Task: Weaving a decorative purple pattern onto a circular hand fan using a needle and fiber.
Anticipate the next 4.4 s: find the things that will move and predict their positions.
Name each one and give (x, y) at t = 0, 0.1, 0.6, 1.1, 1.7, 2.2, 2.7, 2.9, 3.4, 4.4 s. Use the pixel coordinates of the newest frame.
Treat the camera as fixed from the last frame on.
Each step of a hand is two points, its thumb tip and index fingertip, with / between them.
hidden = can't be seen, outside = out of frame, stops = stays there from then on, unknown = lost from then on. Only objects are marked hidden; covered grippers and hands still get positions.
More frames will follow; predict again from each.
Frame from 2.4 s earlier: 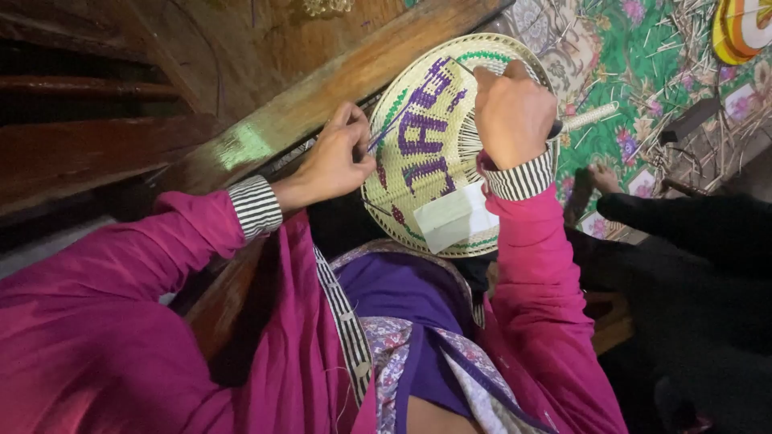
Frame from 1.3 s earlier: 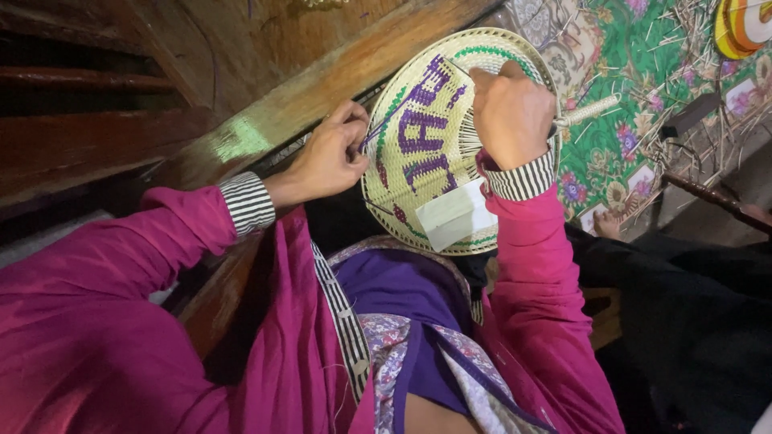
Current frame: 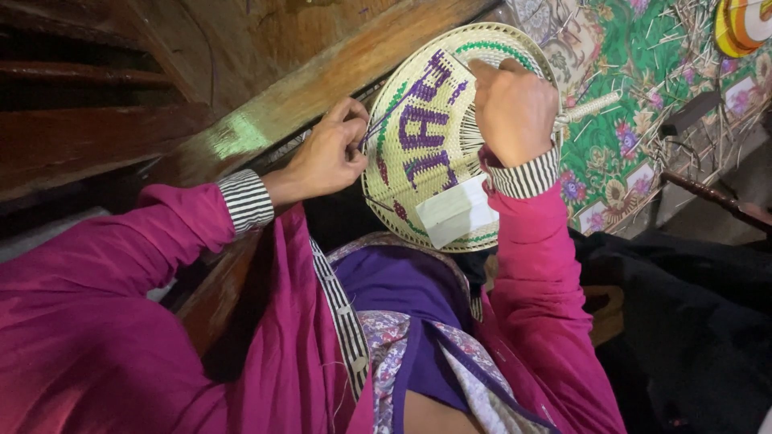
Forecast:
curved dark knife: (496, 87) (484, 89) (474, 95) (473, 94) (471, 95) (474, 100) (437, 197) stops
purple fiber strand: (380, 124) (381, 124) (380, 124) (382, 124) (382, 125) (414, 113) (456, 98) (492, 79) (469, 61) (526, 26)
left hand: (358, 156)/(347, 153) (357, 156)/(347, 152) (360, 160)/(352, 156) (360, 159)/(351, 156) (362, 159)/(353, 157) (469, 255)/(467, 260) (471, 71)/(466, 66) (491, 89)/(486, 94) (470, 32)/(463, 48) (432, 54)/(438, 51)
right hand: (485, 73)/(469, 57) (486, 77)/(462, 54) (474, 79)/(449, 71) (473, 75)/(448, 71) (475, 76)/(448, 69) (476, 87)/(451, 79) (457, 127)/(449, 121) (463, 97)/(466, 94) (476, 96)/(467, 104) (521, 38)/(516, 47)

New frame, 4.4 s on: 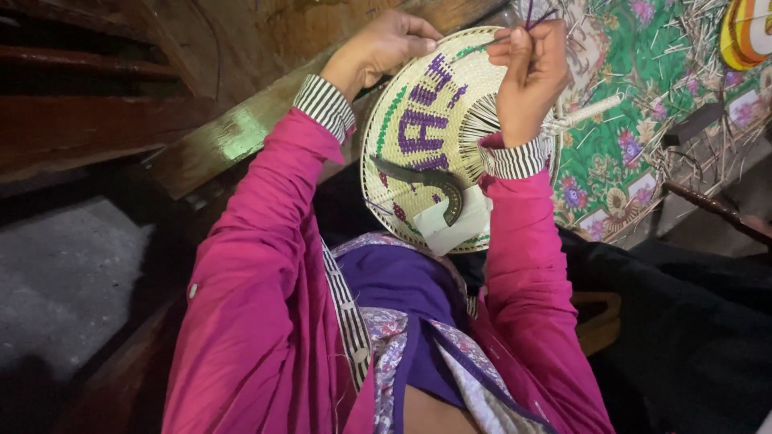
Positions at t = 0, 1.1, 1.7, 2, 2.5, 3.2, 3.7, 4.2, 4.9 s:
purple fiber strand: (531, 19) (467, 5) (520, 3) (494, 7) (446, 13) outside outside (477, 3) (464, 43)
left hand: (437, 49)/(443, 47) (435, 49)/(441, 47) (436, 49)/(442, 46) (434, 52)/(441, 48) (432, 49)/(438, 50) (430, 79)/(442, 54) (428, 86)/(436, 57) (426, 79)/(438, 60) (426, 70)/(437, 56)
right hand: (525, 31)/(520, 41) (519, 24)/(511, 24) (517, 1)/outside (501, 2)/outside (506, 17)/(496, 16) (497, 11)/(494, 13) (482, 9)/(485, 16) (473, 21)/(477, 25) (421, 87)/(447, 85)

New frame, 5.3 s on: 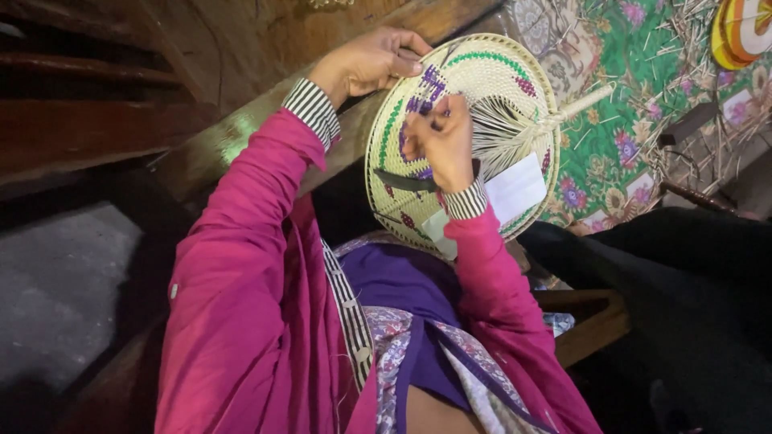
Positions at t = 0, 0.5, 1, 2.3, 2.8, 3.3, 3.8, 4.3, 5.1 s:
curved dark knife: (426, 186) (426, 186) (426, 186) (426, 186) (426, 186) (426, 186) (426, 186) (426, 186) (426, 167)
purple fiber strand: (444, 59) (451, 53) (448, 53) (428, 86) (448, 46) (449, 51) (432, 82) (428, 90) (394, 116)
left hand: (421, 71)/(430, 60) (421, 72)/(434, 58) (446, 58)/(440, 65) (443, 57)/(440, 63) (443, 60)/(435, 65) (432, 71)/(435, 67) (429, 72)/(435, 57) (422, 62)/(433, 36) (415, 93)/(405, 92)
right hand: (411, 114)/(434, 112) (385, 187)/(393, 172) (420, 117)/(412, 121) (418, 133)/(412, 135) (466, 95)/(466, 112) (455, 86)/(449, 94) (407, 139)/(406, 141) (449, 136)/(444, 139) (428, 180)/(424, 154)

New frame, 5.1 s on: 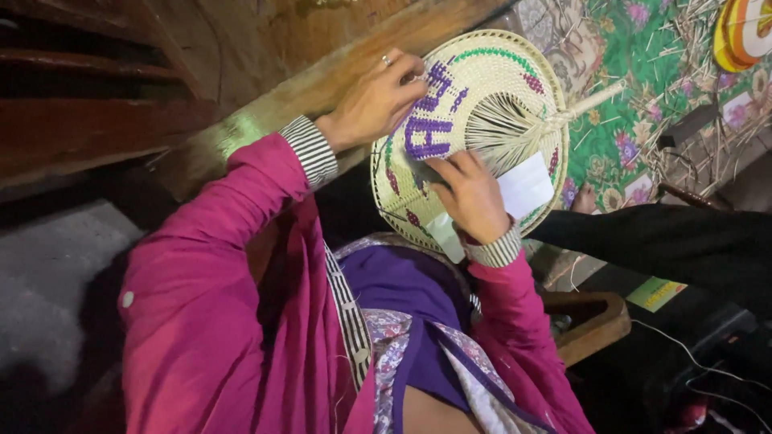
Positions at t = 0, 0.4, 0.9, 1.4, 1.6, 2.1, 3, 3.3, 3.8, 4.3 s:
curved dark knife: (437, 176) (507, 102) (499, 88) (501, 89) (502, 89) (482, 99) (482, 99) (481, 101) (486, 101) (454, 153)
purple fiber strand: (402, 121) (396, 136) (394, 146) (394, 148) (395, 149) (395, 150) (396, 150) (396, 149) (426, 80) (407, 138)
left hand: (423, 98)/(413, 96) (422, 98)/(416, 96) (414, 101)/(413, 100) (414, 104)/(410, 102) (417, 105)/(413, 102) (418, 104)/(415, 101) (419, 105)/(414, 104) (426, 101)/(425, 97) (429, 50)/(442, 54) (447, 106)/(445, 107)
right hand: (433, 185)/(431, 158) (512, 105)/(506, 74) (493, 86)/(490, 72) (490, 82)/(488, 73) (489, 86)/(490, 72) (481, 91)/(456, 73) (481, 91)/(454, 75) (475, 93)/(453, 81) (493, 97)/(454, 77) (439, 147)/(436, 128)

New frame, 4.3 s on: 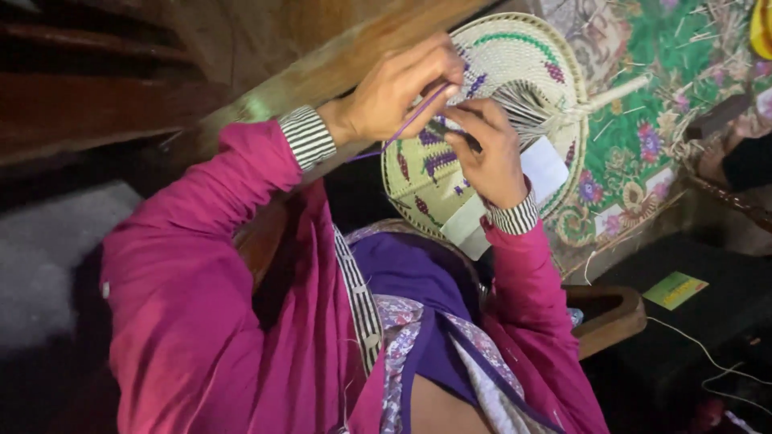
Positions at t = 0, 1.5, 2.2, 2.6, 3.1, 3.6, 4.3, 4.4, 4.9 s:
purple fiber strand: (411, 118) outside (551, 10) (541, 2) (525, 7) outside outside outside outside
left hand: (454, 84)/(452, 86) (452, 45)/(464, 26) (448, 48)/(460, 33) (446, 57)/(460, 31) (446, 55)/(459, 35) (445, 58)/(457, 33) (446, 92)/(454, 39) (441, 88)/(456, 39) (447, 53)/(437, 18)
right hand: (447, 130)/(444, 111) (552, 3)/(543, 3) outside outside (524, 21)/(520, 21) outside outside (482, 4)/(492, 3) (477, 30)/outside

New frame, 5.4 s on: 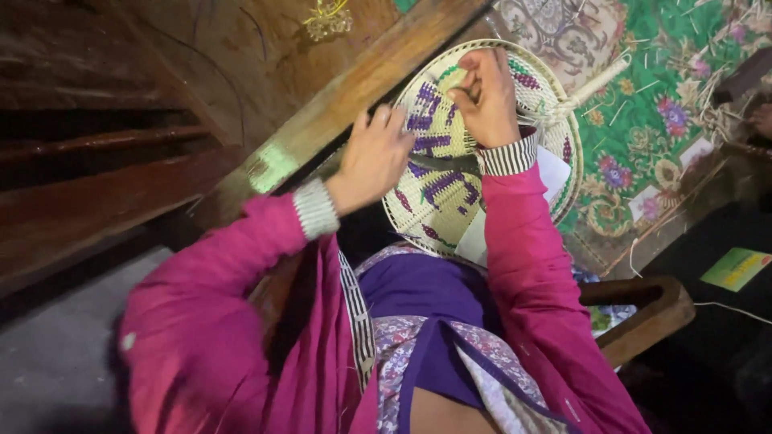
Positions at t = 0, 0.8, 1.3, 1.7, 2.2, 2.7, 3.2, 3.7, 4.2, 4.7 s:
curved dark knife: (461, 164) (461, 164) (461, 164) (461, 164) (461, 164) (461, 164) (459, 170) (489, 121) (482, 119) (473, 120)
left hand: (404, 150)/(404, 144) (423, 123)/(412, 108) (395, 153)/(394, 156) (385, 170)/(384, 170) (378, 169)/(375, 169) (378, 169)/(375, 170) (386, 172)/(380, 170) stops
right hand: (454, 87)/(464, 68) (464, 96)/(459, 54) (460, 94)/(465, 49) (460, 94)/(450, 66) (459, 96)/(459, 69) (459, 99)/(460, 72) (457, 182)/(453, 160) (495, 125)/(482, 100) (489, 117)/(468, 100) (476, 117)/(460, 102)

